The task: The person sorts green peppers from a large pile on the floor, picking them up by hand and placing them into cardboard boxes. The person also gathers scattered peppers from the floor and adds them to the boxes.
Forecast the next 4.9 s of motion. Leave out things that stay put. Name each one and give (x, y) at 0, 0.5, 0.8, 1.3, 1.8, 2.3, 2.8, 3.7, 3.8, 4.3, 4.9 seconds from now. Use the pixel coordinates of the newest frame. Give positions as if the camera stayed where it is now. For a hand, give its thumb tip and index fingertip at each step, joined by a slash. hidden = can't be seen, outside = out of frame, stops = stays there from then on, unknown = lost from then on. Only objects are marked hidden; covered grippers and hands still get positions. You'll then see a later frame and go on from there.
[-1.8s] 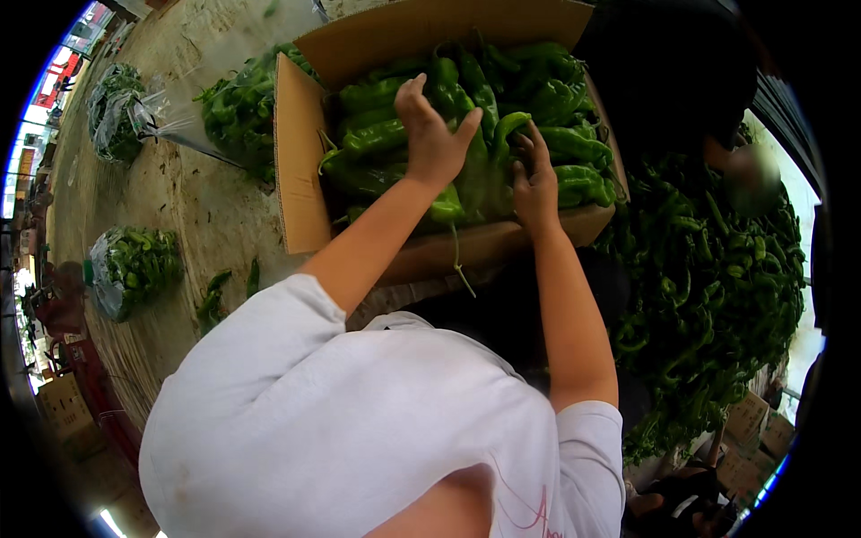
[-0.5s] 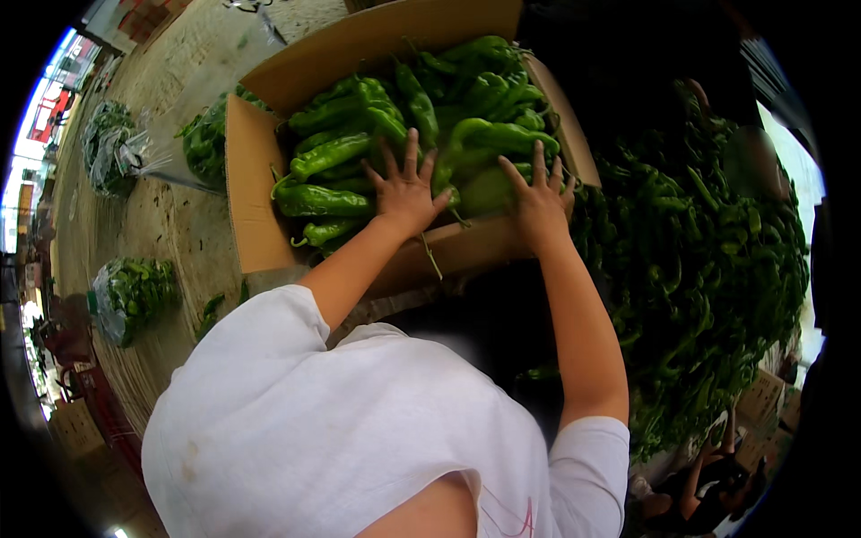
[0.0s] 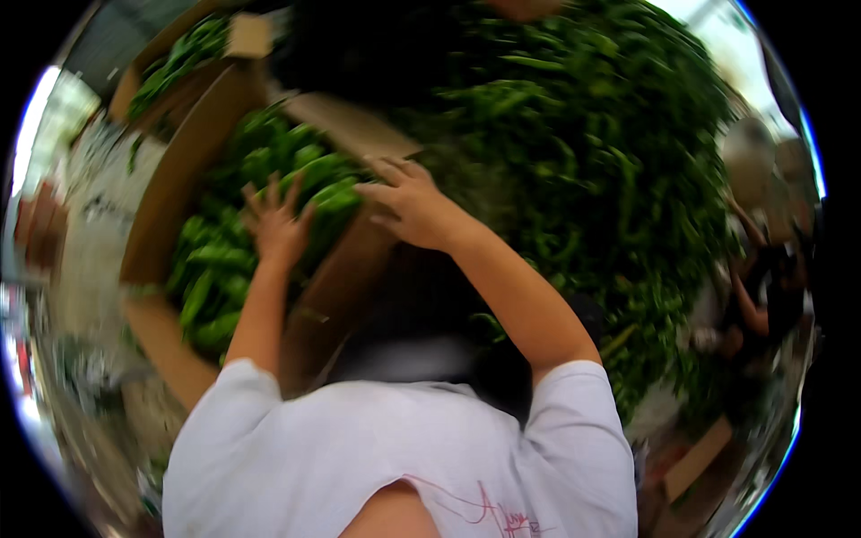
large pointed green pepper: hidden hidden hidden hidden (608, 113) (499, 136) (487, 123) (321, 171) (258, 220) (205, 300) (172, 239)
long curved green pepper: hidden hidden hidden hidden hidden hidden (624, 93) (332, 111) (251, 174) hidden hidden
long green pepper: hidden hidden hidden hidden hidden hidden hidden (491, 155) (390, 161) (238, 249) (241, 256)
left hand: (308, 209)/(293, 177) (493, 179)/(513, 158) (519, 223)/(536, 186) (525, 189)/(531, 161) (527, 170)/(524, 153) (526, 144)/(516, 144) (517, 132)/(505, 129) (364, 154)/(357, 141) (276, 199)/(281, 192) (187, 289)/(196, 283) (166, 243)/(166, 220)
right hand: (378, 216)/(361, 187) (624, 165)/(632, 164) (651, 136)/(660, 150) (617, 112)/(621, 100) (608, 145)/(624, 133) (655, 113)/(671, 105) (613, 83)/(613, 89) (475, 164)/(468, 143) (378, 193)/(380, 150) (256, 267)/(237, 235) (282, 272)/(263, 246)

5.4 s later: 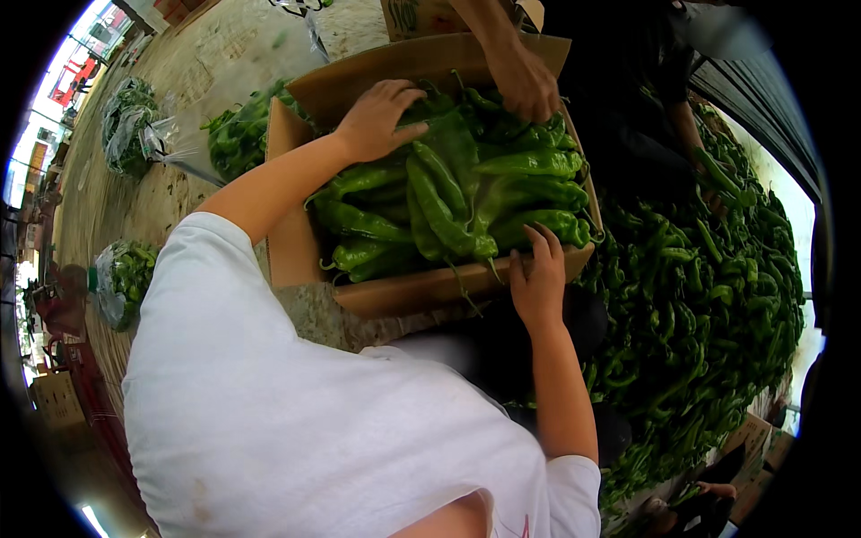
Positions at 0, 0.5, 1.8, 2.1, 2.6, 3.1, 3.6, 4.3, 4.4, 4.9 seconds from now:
large pointed green pepper: (417, 110) (393, 130) (393, 130) hidden hidden hidden hidden hidden hidden hidden
broad green pepper with stem: hidden hidden (466, 106) (464, 95) (508, 84) (523, 106) (540, 119) stops
left hand: (422, 129)/(418, 94) (518, 178)/(513, 154) (492, 170)/(490, 139) (482, 114)/(450, 84) (500, 100)/(489, 54) (504, 112)/(526, 86) (498, 230)/(541, 194) (453, 243)/(486, 233) (452, 248)/(485, 239) (468, 262)/(490, 248)
right hand: (515, 254)/(526, 227) (532, 219)/(538, 206) (558, 225)/(569, 208) (532, 179)/(528, 142) (547, 183)/(528, 147) (521, 184)/(510, 141) (619, 435)/(636, 430) (568, 364)/(571, 351) (565, 368)/(563, 359) (540, 405)/(540, 394)

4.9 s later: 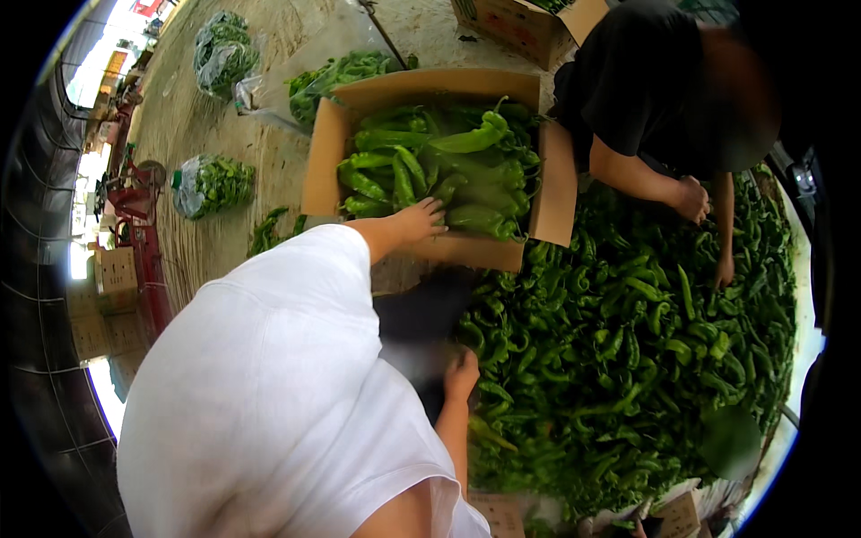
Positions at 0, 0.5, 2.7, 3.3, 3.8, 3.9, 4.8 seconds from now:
left hand: (426, 235)/(446, 227) (242, 394)/(246, 393) (61, 101)/(59, 91) (185, 56)/(190, 55) (175, 107)/(174, 112) (182, 89)/(182, 94) (212, 6)/(213, 8)
right hand: (460, 357)/(465, 349) (486, 476)/(500, 466) (225, 55)/(235, 51) (258, 19)/(270, 17) outside outside outside

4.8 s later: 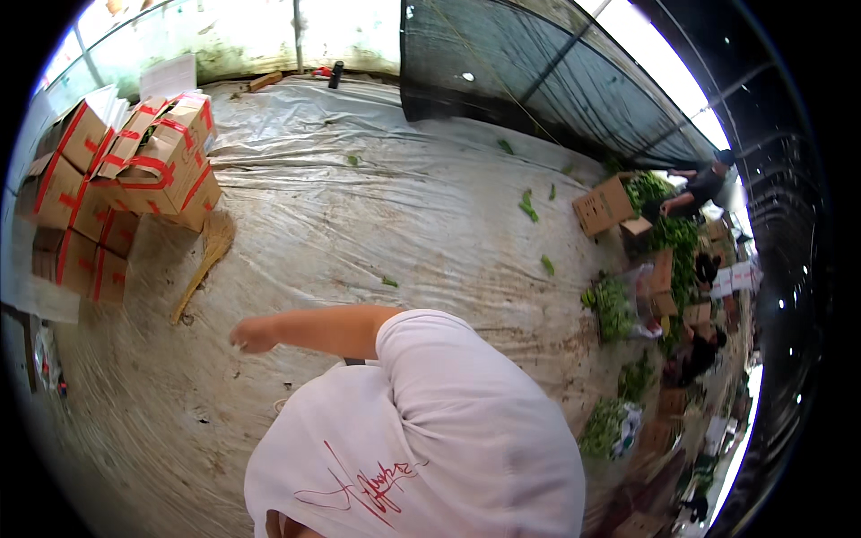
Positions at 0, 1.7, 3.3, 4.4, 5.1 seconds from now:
left hand: (291, 468)/(292, 467) (341, 306)/(334, 308) (530, 176)/(525, 178) (523, 156)/(521, 160) (556, 160)/(554, 163)
right hand: (243, 351)/(232, 345) (479, 382)/(481, 375) (600, 281)/(598, 286) (641, 236)/(642, 238) (590, 278)/(585, 285)

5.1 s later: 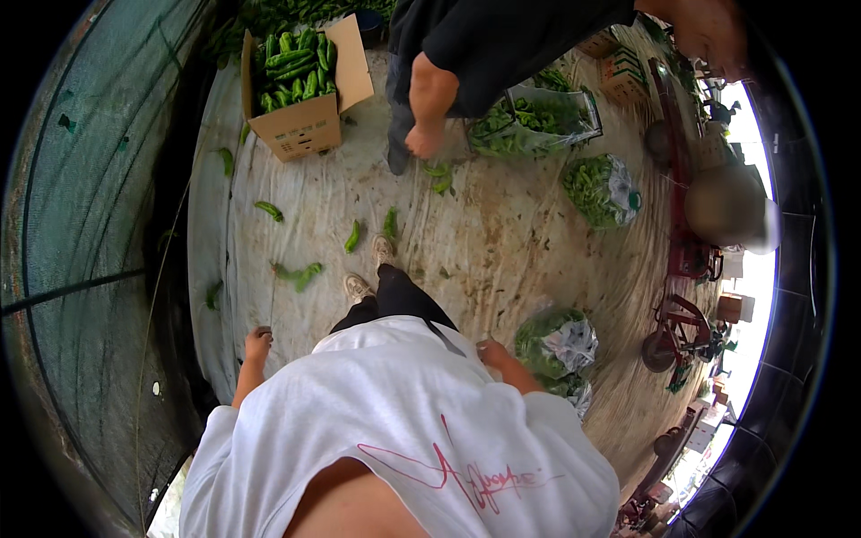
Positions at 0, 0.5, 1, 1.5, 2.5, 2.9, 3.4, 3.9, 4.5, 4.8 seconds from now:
left hand: (268, 337)/(270, 331) (272, 352)/(273, 348) (269, 371)/(270, 365) (261, 396)/(263, 394) (302, 379)/(301, 375) (236, 321)/(238, 317) (237, 333)/(240, 335) (269, 352)/(275, 354) (230, 299)/(235, 301) (226, 301)/(233, 306)
right hand: (473, 350)/(476, 346) (474, 331)/(475, 327) (480, 324)/(480, 319) (463, 304)/(462, 301) (424, 190)/(424, 190) (435, 217)/(434, 214) (358, 204)/(362, 206) (282, 184)/(286, 181) (293, 245)/(295, 244) (288, 241)/(289, 240)

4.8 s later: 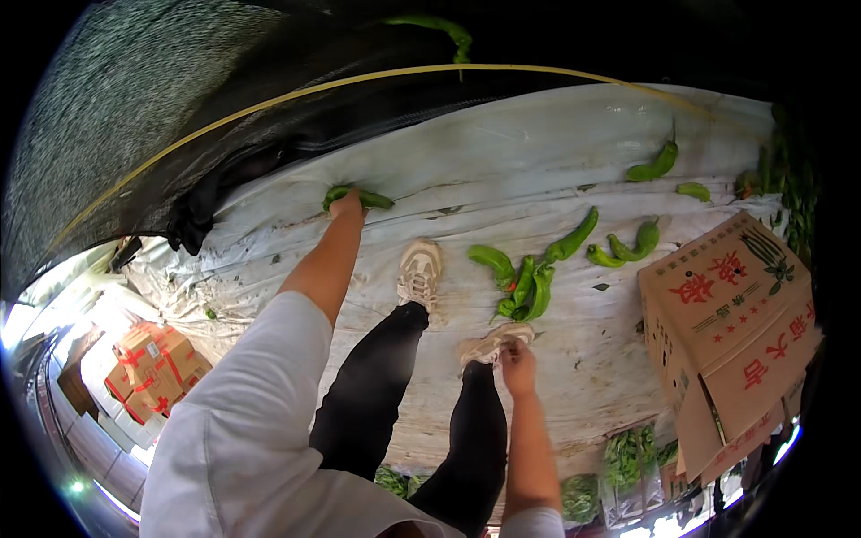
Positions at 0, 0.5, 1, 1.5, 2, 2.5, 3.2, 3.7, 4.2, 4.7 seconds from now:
bunch of dark green peppers: (358, 196) (411, 153) (455, 11) (525, 212) (598, 264) (495, 281) (500, 282) (490, 283) (477, 347) hidden
bunch of light green peppers: (639, 243) (637, 243) (653, 138) (687, 171) (671, 189) (590, 273) (686, 345) (668, 429) hidden hidden
left hand: (356, 185)/(353, 194) (398, 146)/(412, 119) (422, 3)/outside (494, 214)/(507, 195) (569, 270)/(581, 253) (462, 274)/(480, 270) (469, 282)/(478, 280) (474, 281)/(473, 277) (455, 367)/(455, 336) unknown
right hand: (506, 348)/(508, 341) (631, 241)/(647, 249) (641, 147)/(657, 160) (674, 170)/(695, 178) (664, 200)/(684, 185) (583, 280)/(576, 258) (661, 353)/(685, 310) (669, 427)/(682, 390) outside unknown

